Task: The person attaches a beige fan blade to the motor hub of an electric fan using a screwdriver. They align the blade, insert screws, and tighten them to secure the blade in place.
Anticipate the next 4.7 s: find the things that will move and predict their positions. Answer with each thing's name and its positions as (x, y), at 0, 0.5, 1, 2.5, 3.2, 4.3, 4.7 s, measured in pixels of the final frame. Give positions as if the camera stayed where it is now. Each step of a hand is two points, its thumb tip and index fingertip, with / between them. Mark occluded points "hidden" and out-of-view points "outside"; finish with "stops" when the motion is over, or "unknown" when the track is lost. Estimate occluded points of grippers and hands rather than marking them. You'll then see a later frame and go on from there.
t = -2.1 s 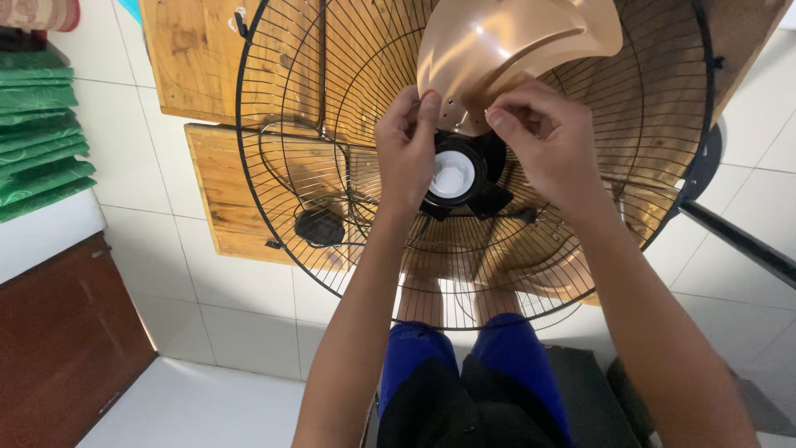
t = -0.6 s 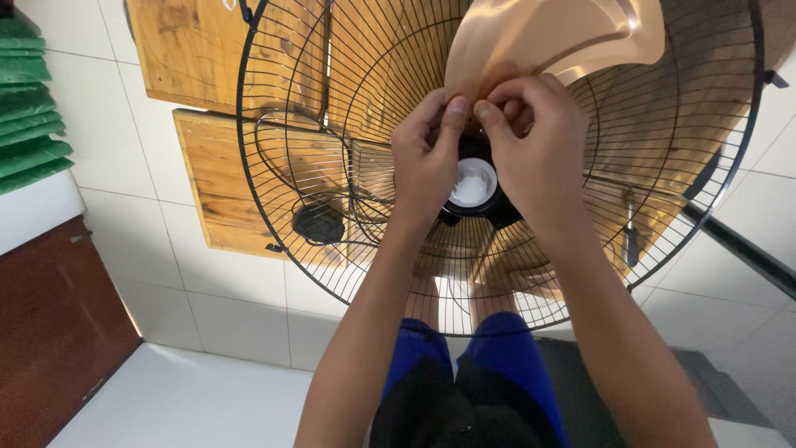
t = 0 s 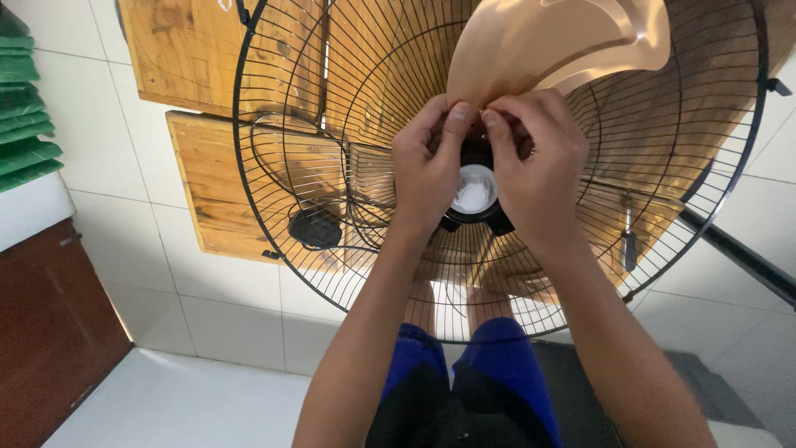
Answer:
beige fan blade: (547, 40) (547, 34) (544, 38) (583, 56) (561, 51) (512, 45) (512, 45)
left hand: (463, 108)/(473, 109) (465, 106)/(472, 101) (464, 106)/(470, 97) (480, 128)/(488, 108) (476, 131)/(481, 109) (508, 182)/(492, 147) (639, 327)/(650, 317)
right hand: (488, 113)/(495, 106) (478, 112)/(486, 105) (482, 106)/(492, 107) (522, 152)/(530, 133) (618, 121)/(597, 125) (607, 201)/(592, 200) (625, 307)/(606, 299)

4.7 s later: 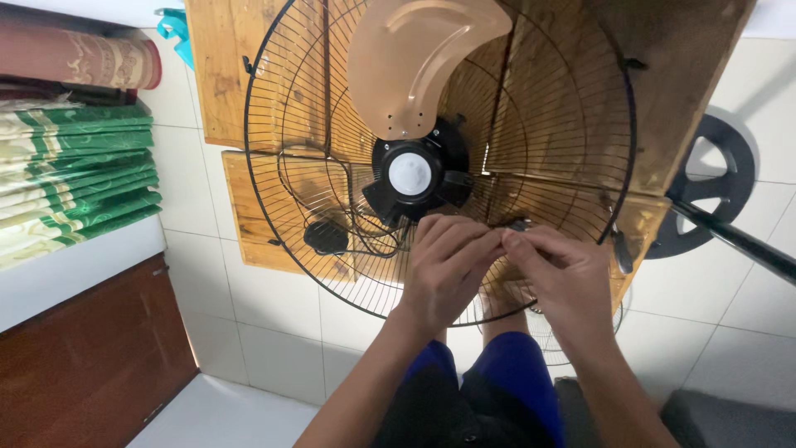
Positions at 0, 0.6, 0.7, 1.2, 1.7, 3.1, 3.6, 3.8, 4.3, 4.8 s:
beige fan blade: (410, 56) (410, 56) (410, 56) (410, 56) (401, 64) (379, 60) (389, 56) (398, 57) (389, 57) (375, 61)
black-handled screwdriver: (621, 246) (608, 227) (607, 224) (706, 273) (480, 73) (464, 152) (467, 72) (490, 73) (489, 56) (472, 49)
left hand: (503, 244)/(500, 228) (414, 204)/(416, 192) (400, 199)/(403, 186) (334, 147)/(347, 144) (359, 95)/(377, 96) (385, 185)/(373, 163) (381, 103)/(394, 103) (381, 98)/(407, 97) (395, 134)/(398, 111) (400, 149)/(402, 122)
right hand: (510, 239)/(499, 237) (598, 247)/(641, 230) (602, 246)/(644, 225) (653, 280)/(673, 279) (413, 100)/(431, 95) (406, 170)/(409, 172) (400, 103)/(408, 102) (425, 94)/(428, 101) (429, 58)/(434, 69) (410, 54)/(414, 63)

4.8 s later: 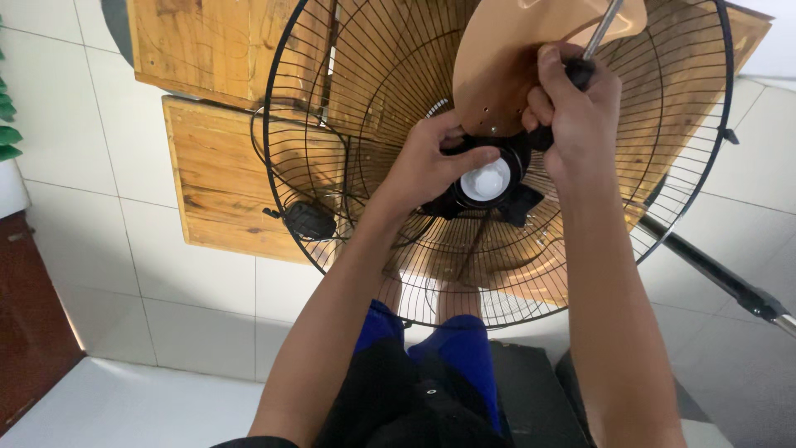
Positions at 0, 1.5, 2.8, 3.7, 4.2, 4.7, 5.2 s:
beige fan blade: (520, 50) (568, 56) (567, 42) (526, 67) (516, 75) stops
black-handled screwdriver: (592, 52) (633, 103) (547, 74) (520, 187) (508, 196) stops
left hand: (495, 154)/(496, 120) (481, 114)/(484, 130) (481, 117)/(493, 113) (456, 121)/(470, 99) stops
right hand: (549, 47)/(544, 57) (580, 121)/(585, 118) (511, 107)/(516, 104) (524, 212)/(525, 174) (518, 220)/(510, 186) stops

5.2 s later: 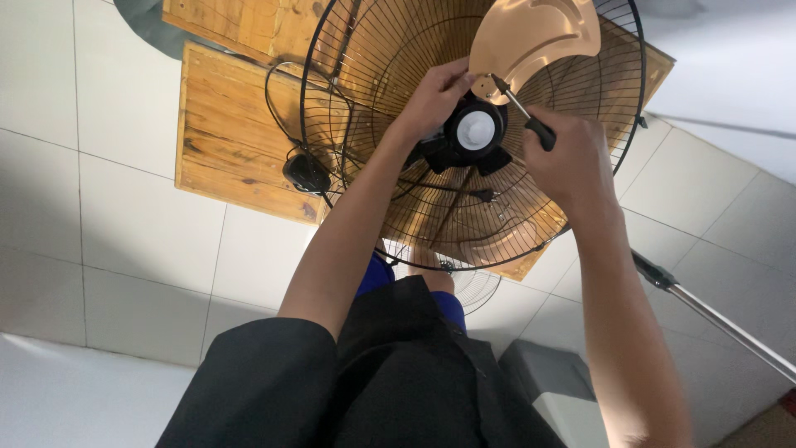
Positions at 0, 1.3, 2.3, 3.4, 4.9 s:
beige fan blade: (529, 37) (531, 43) (469, 30) (470, 37) (481, 44)
black-handled screwdriver: (524, 112) (523, 135) (501, 110) (478, 116) (496, 114)
left hand: (472, 76)/(485, 63) (495, 114)/(499, 87) (457, 98)/(406, 45) (455, 103)/(411, 46) (460, 106)/(419, 44)
right hand: (531, 135)/(526, 111) (518, 132)/(521, 116) (504, 107)/(510, 122) (491, 144)/(505, 92) (499, 97)/(515, 109)

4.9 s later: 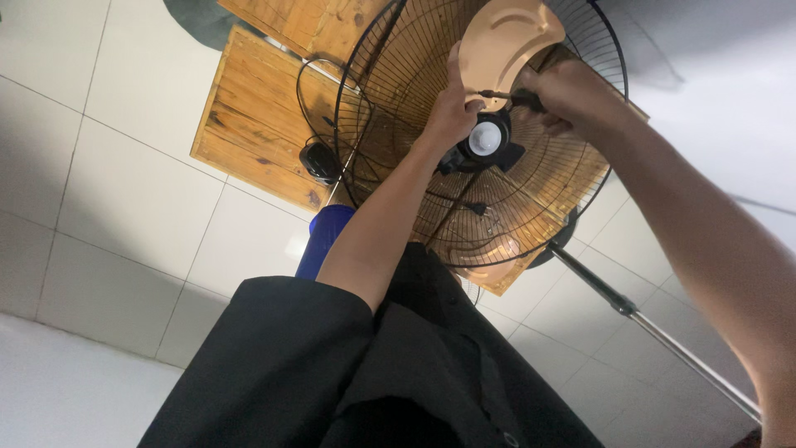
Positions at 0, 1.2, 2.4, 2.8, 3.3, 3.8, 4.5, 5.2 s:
beige fan blade: (505, 47) (435, 98) (475, 199) (480, 207) (470, 197) (420, 153) (430, 130) (445, 128)
black-handled screwdriver: (516, 98) (513, 111) (524, 157) (537, 174) (527, 185) (488, 169) (485, 142) (493, 136)
black fan motor hub with white cap: (485, 138) (486, 148) (495, 116) (515, 133) (515, 133) (504, 144) stops
left hand: (480, 100)/(455, 40) (484, 135)/(481, 130) (493, 164)/(506, 153) (492, 173)/(515, 159) (453, 205)/(433, 190) (413, 179)/(368, 161) (447, 157)/(453, 155) (455, 154)/(459, 153)
right hand: (522, 81)/(531, 97) (499, 121)/(534, 125) (523, 176)/(532, 155) (526, 181)/(550, 173) (534, 201)/(546, 196) (511, 184)/(516, 178) (496, 153)/(505, 127) (510, 139)/(527, 134)

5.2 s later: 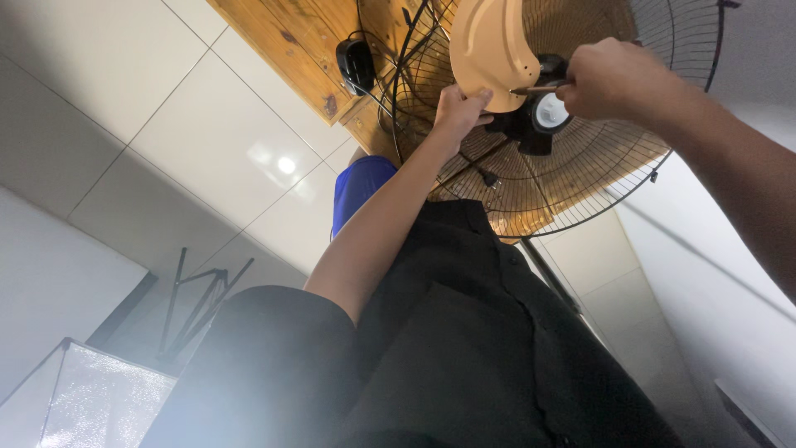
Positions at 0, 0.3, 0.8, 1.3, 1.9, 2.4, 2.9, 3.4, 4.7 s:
beige fan blade: (491, 52) (489, 49) (482, 48) (484, 48) (485, 43) (491, 45) (490, 46) (488, 47) (484, 36)
black-handled screwdriver: (550, 88) (546, 84) (537, 80) (563, 76) (536, 75) (546, 73) (548, 75) (554, 74) (534, 74)
right hand: (568, 99)/(587, 101) (560, 101)/(573, 85) (550, 93)/(565, 68) (556, 62)/(563, 79) (560, 84)/(582, 87) (579, 80)/(591, 72) (573, 79)/(590, 80) (550, 84)/(576, 51) (523, 98)/(530, 77)

